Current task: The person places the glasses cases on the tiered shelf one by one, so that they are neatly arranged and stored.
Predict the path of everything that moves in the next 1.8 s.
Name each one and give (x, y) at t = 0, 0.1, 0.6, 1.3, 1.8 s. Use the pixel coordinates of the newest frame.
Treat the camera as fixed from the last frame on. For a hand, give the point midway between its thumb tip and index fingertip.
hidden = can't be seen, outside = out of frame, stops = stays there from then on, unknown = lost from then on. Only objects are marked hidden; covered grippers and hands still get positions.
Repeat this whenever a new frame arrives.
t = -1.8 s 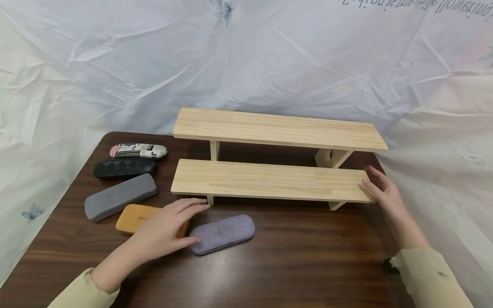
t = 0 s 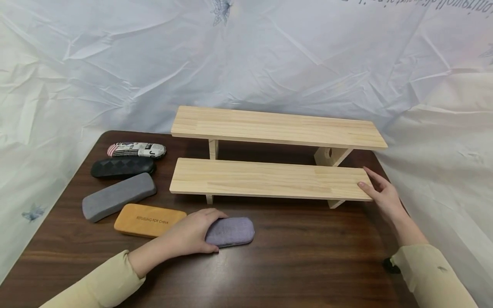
purple glasses case: (222, 234) (222, 234) (226, 235) (233, 211) (232, 175)
left hand: (223, 235) (223, 236) (226, 237) (231, 211) (230, 174)

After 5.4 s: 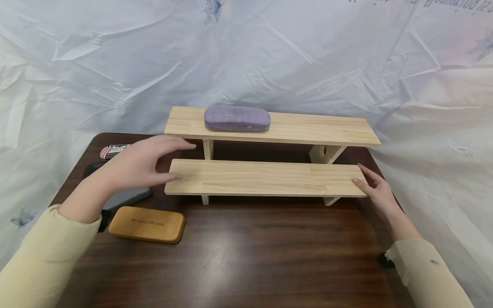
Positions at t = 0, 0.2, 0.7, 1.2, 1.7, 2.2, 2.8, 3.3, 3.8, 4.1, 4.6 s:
orange glasses case: (146, 225) (146, 225) (146, 225) (146, 225) (148, 225) (149, 226) (159, 227) (182, 221) (210, 207) (227, 198) (251, 184)
left hand: (187, 163) (174, 179) (148, 203) (148, 221) (150, 228) (151, 228) (160, 230) (182, 222) (210, 207) (227, 199) (251, 184)

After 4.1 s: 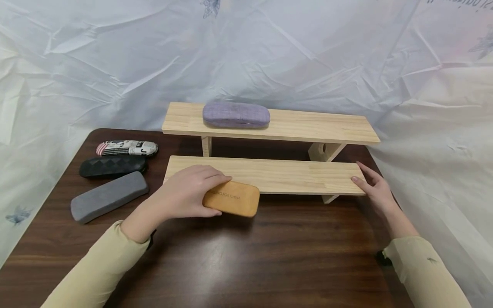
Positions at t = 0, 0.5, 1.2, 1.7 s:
orange glasses case: (226, 197) (250, 182) (290, 161) (310, 137)
left hand: (225, 197) (250, 182) (289, 160) (309, 136)

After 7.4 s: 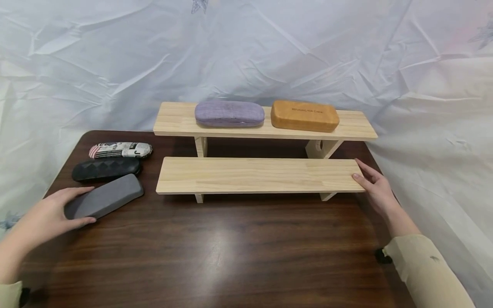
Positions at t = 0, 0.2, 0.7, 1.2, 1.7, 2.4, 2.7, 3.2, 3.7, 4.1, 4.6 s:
gray glasses case: (103, 198) (103, 198) (102, 198) (100, 199) (95, 194) (125, 178) (143, 175) (172, 169) (189, 171) stops
left hand: (91, 205) (88, 208) (86, 209) (84, 210) (80, 203) (107, 186) (129, 180) (158, 172) (177, 172) stops

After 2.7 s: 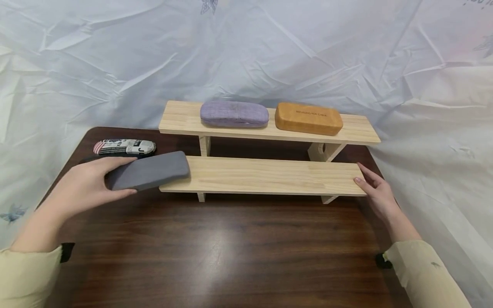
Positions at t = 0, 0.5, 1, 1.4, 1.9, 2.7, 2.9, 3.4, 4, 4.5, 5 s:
gray glasses case: (147, 172) (175, 167) (192, 169) (195, 170) stops
left hand: (133, 177) (162, 169) (180, 170) (183, 171) (182, 171) (150, 163) (139, 161) (119, 163) (106, 161) stops

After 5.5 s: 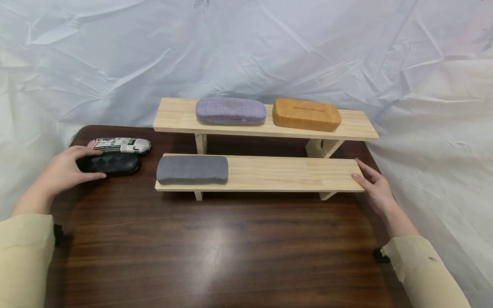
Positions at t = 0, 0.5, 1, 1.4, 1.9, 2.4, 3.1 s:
black glasses case: (106, 164) (106, 165) (108, 170) (105, 172) (108, 166) (136, 162) (190, 160)
left hand: (100, 165) (101, 165) (103, 172) (99, 174) (102, 170) (129, 166) (182, 159)

